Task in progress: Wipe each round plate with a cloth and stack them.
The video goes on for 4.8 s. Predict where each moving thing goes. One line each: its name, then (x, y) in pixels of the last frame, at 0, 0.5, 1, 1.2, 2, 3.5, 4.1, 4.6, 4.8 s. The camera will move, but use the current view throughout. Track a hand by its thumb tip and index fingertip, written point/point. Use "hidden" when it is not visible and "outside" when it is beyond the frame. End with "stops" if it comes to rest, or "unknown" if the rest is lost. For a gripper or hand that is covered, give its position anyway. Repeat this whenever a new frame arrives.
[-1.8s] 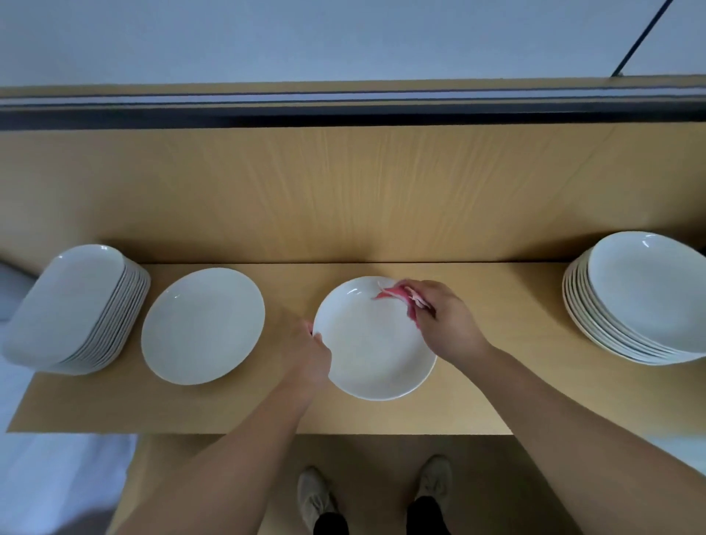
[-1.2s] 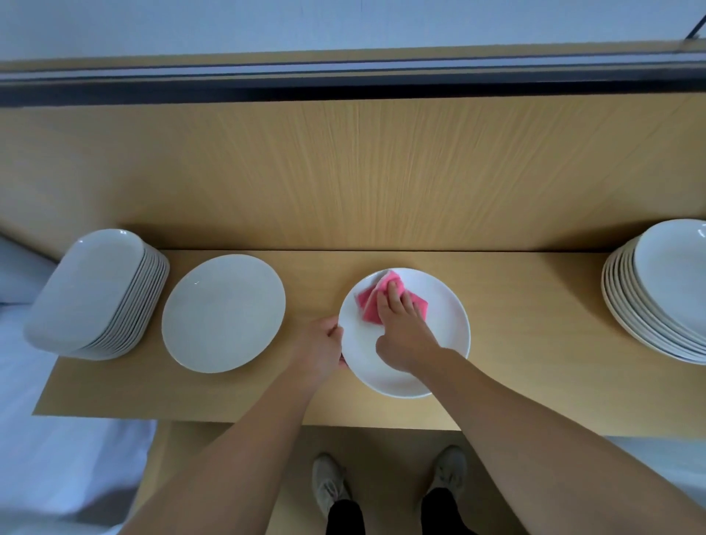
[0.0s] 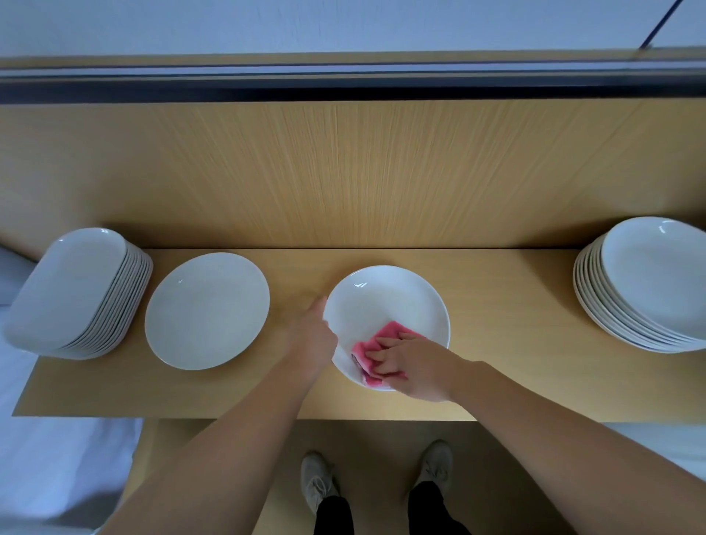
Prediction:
pink cloth: (382, 351) (398, 350) (418, 319) (412, 319) (377, 304) (414, 339) (419, 350) (433, 330) (455, 306)
left hand: (323, 325)/(336, 300) (336, 334)/(357, 307) (338, 332)/(359, 305) (344, 336)/(351, 317) (348, 367)/(341, 380) (332, 356)/(341, 358) (334, 354)/(344, 354) (398, 388)/(393, 366) (385, 377)/(396, 358)
right hand: (378, 369)/(369, 379) (403, 370)/(378, 365) (419, 330)/(399, 318) (412, 332)/(399, 309) (375, 324)/(373, 307) (401, 358)/(406, 353) (423, 370)/(421, 360) (448, 326)/(435, 332) (462, 304)/(458, 310)

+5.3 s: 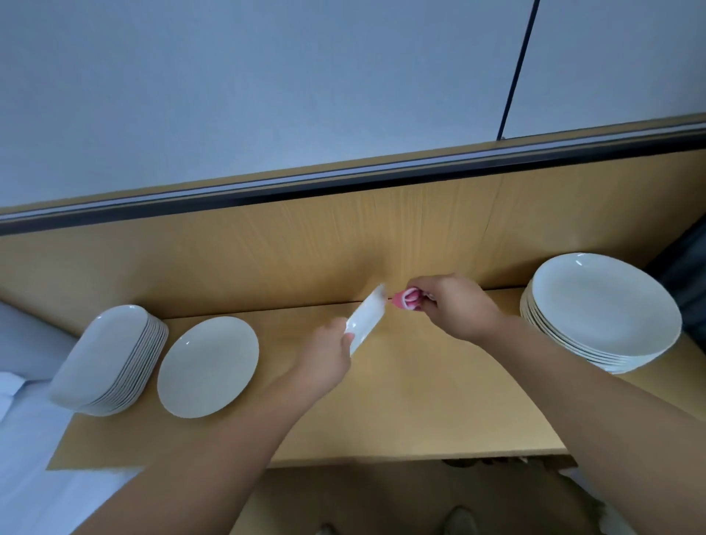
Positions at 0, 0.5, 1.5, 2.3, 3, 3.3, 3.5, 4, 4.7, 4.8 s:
pink cloth: (408, 299) (361, 296) (309, 319) (346, 328) (363, 345) (370, 349) (374, 357) (367, 377) (331, 355) (332, 353)
round white plate: (365, 319) (341, 343) (327, 349) (331, 360) (340, 365) (341, 358) (343, 358) (343, 357) (338, 348) (337, 348)
left hand: (348, 328)/(346, 335) (312, 324)/(321, 336) (304, 354)/(313, 343) (305, 368)/(305, 352) (303, 357)/(301, 355) (307, 352)/(305, 351) (310, 350)/(309, 351) (311, 351)/(310, 352) (309, 352)/(315, 350) (309, 352)/(315, 349)
right hand: (422, 299)/(415, 305) (373, 293)/(363, 296) (298, 314)/(300, 296) (343, 323)/(339, 321) (367, 339)/(354, 342) (377, 347)/(361, 346) (377, 356)/(367, 357) (363, 384)/(375, 362) (326, 354)/(322, 339) (328, 350)/(321, 337)

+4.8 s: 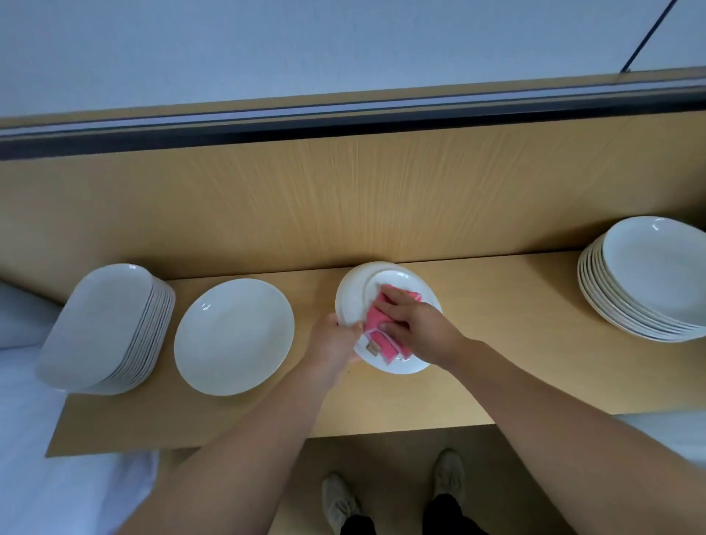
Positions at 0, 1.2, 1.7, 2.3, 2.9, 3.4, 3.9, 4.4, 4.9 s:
pink cloth: (388, 324) (434, 302) (381, 292) (360, 317) (356, 329) (411, 317) (651, 284) (705, 278) (701, 277)
round white plate: (388, 318) (367, 297) (286, 281) (261, 322) (253, 324) (228, 330) stops
left hand: (361, 323)/(365, 319) (362, 304)/(358, 294) (283, 314)/(273, 292) (257, 364)/(268, 334) (248, 382)/(265, 369) (320, 332)/(315, 336) (537, 280)/(529, 275) (623, 260)/(605, 261) (609, 264)/(596, 258)
right hand: (385, 322)/(373, 306) (451, 302)/(431, 315) (390, 287)/(373, 296) (368, 316)/(345, 320) (361, 326)/(341, 322) (421, 320)/(399, 327) (664, 289)/(642, 294) outside/(692, 276) outside/(690, 264)

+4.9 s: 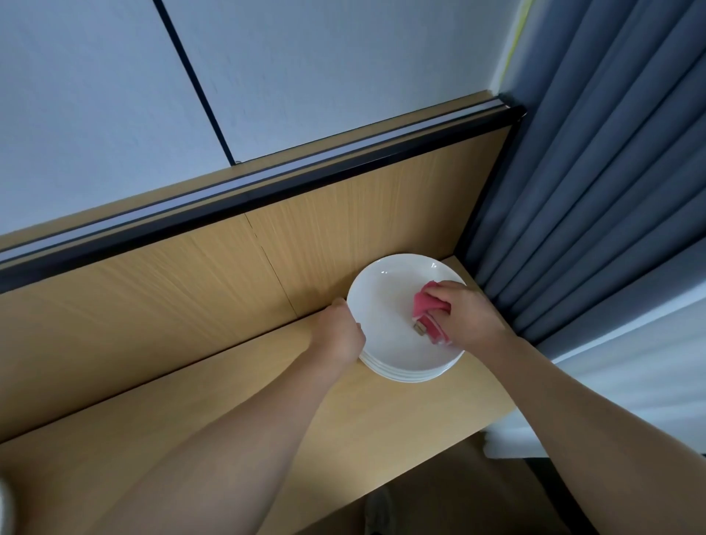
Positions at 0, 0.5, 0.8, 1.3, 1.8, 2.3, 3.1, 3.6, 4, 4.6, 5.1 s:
pink cloth: (431, 312) (428, 311) (404, 301) (266, 366) (182, 456) (185, 452) (128, 474) (147, 527) (177, 510) (201, 435) (166, 435)
round white plate: (407, 312) (409, 307) (387, 305) (248, 381) (158, 478) (160, 482) (155, 485) (162, 480) (168, 476) (174, 473) (174, 473)
left hand: (355, 321)/(346, 316) (353, 321)/(349, 306) (323, 323)/(326, 305) (178, 416)/(187, 392) (94, 519)/(96, 487) (98, 532)/(106, 516) (93, 510)/(105, 497) (91, 514)/(103, 493) (116, 513)/(137, 475) (119, 521)/(152, 481) (114, 524)/(152, 475)
right hand: (437, 307)/(422, 301) (435, 305)/(415, 300) (414, 298)/(391, 287) (272, 370)/(256, 362) (178, 476)/(176, 447) (176, 483)/(182, 438) (120, 498)/(119, 463) outside outside/(172, 524) (197, 450)/(204, 426) (163, 467)/(157, 435)

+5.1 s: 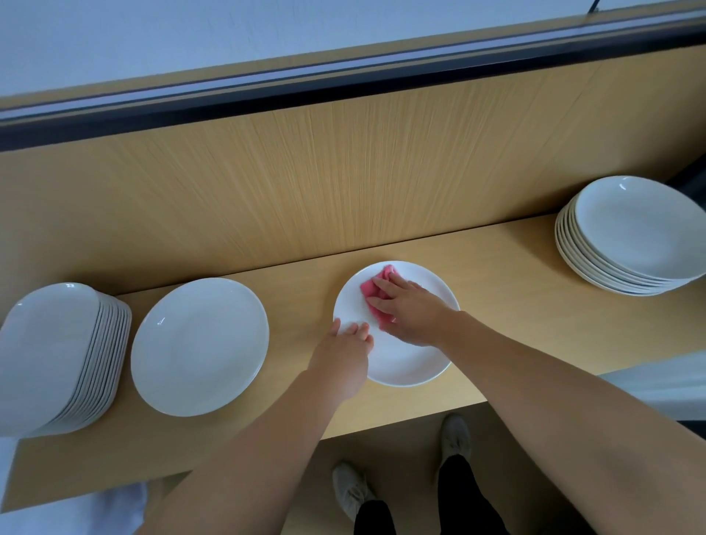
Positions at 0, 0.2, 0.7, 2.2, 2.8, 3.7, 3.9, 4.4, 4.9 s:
pink cloth: (379, 295) (396, 300) (441, 287) (477, 221) (335, 263) (384, 274) (383, 275) (396, 279) (414, 295)
round white plate: (397, 323) (397, 323) (397, 324) (443, 302) (371, 314) (356, 323) (363, 327) (367, 323) (372, 328)
left hand: (351, 350)/(370, 323) (353, 352)/(371, 324) (426, 357)/(407, 350) (433, 290)/(421, 291) (343, 319)/(346, 305) (333, 335)/(315, 309) (336, 338)/(318, 296) (339, 338)/(304, 295) (341, 332)/(313, 301)
right hand: (380, 319)/(367, 294) (406, 317)/(386, 309) (460, 297)/(441, 303) (494, 235)/(466, 230) (361, 269)/(324, 260) (398, 279)/(371, 266) (395, 273)/(376, 287) (406, 282)/(378, 269) (415, 293)/(397, 283)

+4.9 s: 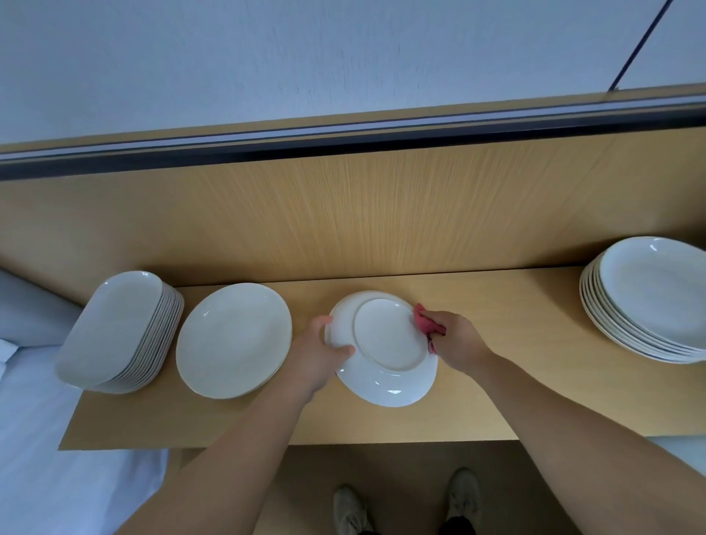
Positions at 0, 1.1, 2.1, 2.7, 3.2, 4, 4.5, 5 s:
pink cloth: (426, 324) (418, 364) (415, 317) (406, 306) (415, 266) (341, 289) (350, 292) (369, 292)
round white plate: (382, 347) (388, 337) (389, 336) (393, 333) (380, 301) (241, 348) (235, 339) (227, 341)
left hand: (353, 346)/(333, 315) (371, 348)/(360, 339) (371, 345)/(357, 331) (379, 338)/(375, 329) (377, 316)/(368, 293) (250, 375)/(260, 344) (251, 380)/(267, 359) (269, 361)/(271, 358)
right hand: (427, 323)/(412, 311) (416, 391)/(409, 356) (430, 333)/(406, 330) (427, 319)/(401, 302) (436, 274)/(401, 262) (360, 299)/(323, 284) (365, 302)/(336, 284) (381, 301)/(353, 285)

